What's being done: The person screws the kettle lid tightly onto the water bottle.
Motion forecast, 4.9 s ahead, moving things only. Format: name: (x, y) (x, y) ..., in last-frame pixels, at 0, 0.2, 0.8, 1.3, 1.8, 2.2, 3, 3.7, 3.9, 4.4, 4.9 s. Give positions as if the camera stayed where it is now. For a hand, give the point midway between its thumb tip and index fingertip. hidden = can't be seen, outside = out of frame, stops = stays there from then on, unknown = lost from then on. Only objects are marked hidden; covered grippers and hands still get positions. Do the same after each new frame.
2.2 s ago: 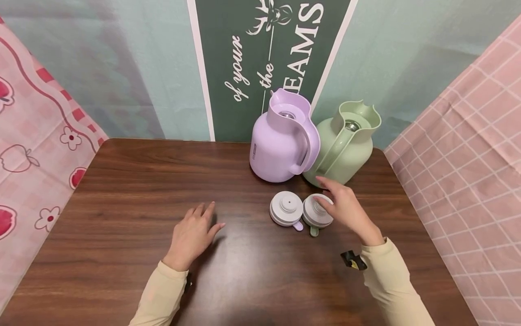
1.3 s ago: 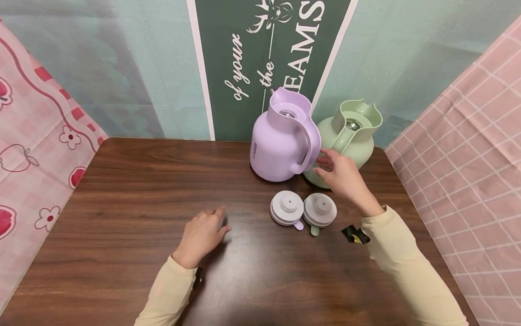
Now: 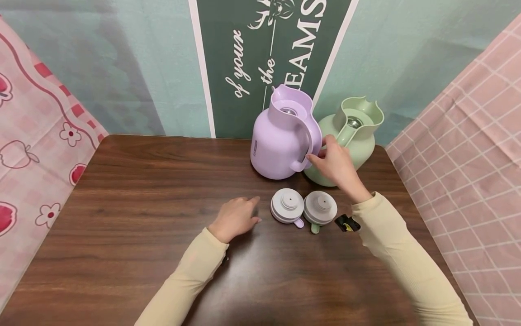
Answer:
left hand: (264, 210) (270, 210) (280, 209) (288, 204) (294, 203) stops

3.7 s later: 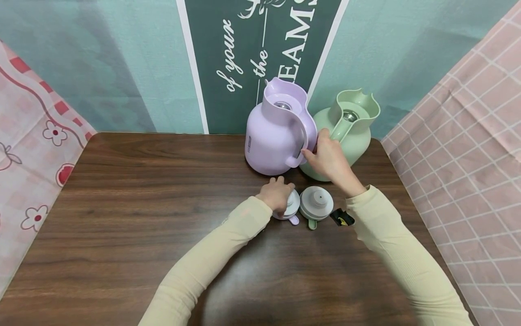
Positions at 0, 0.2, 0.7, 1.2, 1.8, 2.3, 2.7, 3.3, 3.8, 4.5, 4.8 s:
purple thermos kettle: (278, 130) (278, 130) (278, 130) (278, 131) (277, 130) (277, 131) (276, 132) (274, 136) (268, 140) (254, 147) (248, 151)
left hand: (293, 203) (293, 203) (293, 203) (290, 201) (280, 189) (265, 179) (257, 175) (250, 171) (243, 167) (232, 174) (226, 182)
right hand: (317, 145) (317, 145) (317, 145) (317, 145) (314, 146) (310, 146) (304, 148) (295, 154) (285, 160) (272, 171) (264, 176)

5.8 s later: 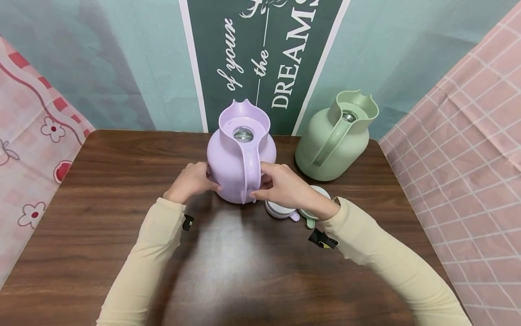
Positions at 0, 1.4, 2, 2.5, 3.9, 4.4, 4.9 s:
purple thermos kettle: (242, 156) (236, 162) (234, 169) (233, 169) (232, 174) stops
left hand: (220, 183) (213, 186) (210, 194) (209, 194) (209, 199) (206, 211) (223, 223)
right hand: (254, 189) (246, 203) (246, 214) (246, 214) (246, 224) (250, 224) (274, 205)

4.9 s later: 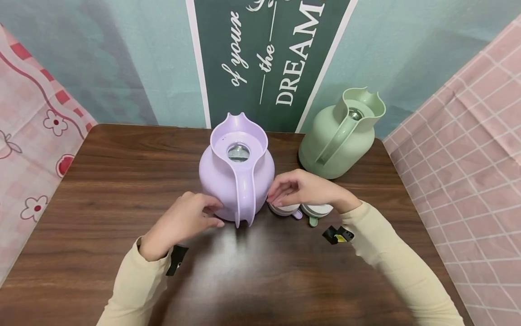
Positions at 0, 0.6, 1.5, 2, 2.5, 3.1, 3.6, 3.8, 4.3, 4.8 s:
left hand: (227, 220) (242, 229) (242, 230) (243, 230) (241, 231) stops
right hand: (279, 203) (295, 191) (289, 196) stops

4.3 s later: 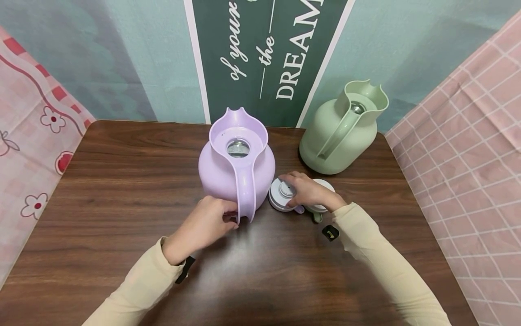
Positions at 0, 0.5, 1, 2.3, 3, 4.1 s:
purple and white kettle lid: (284, 195) (284, 195) (284, 194) (297, 167) (298, 139) (281, 97)
right hand: (289, 192) (289, 192) (288, 193) (307, 164) (312, 135) (298, 94)

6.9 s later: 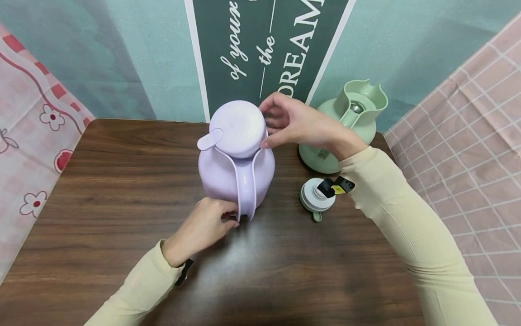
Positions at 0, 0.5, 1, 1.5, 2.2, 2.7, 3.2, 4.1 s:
right hand: (266, 130) (267, 122) (257, 123) (248, 125) stops

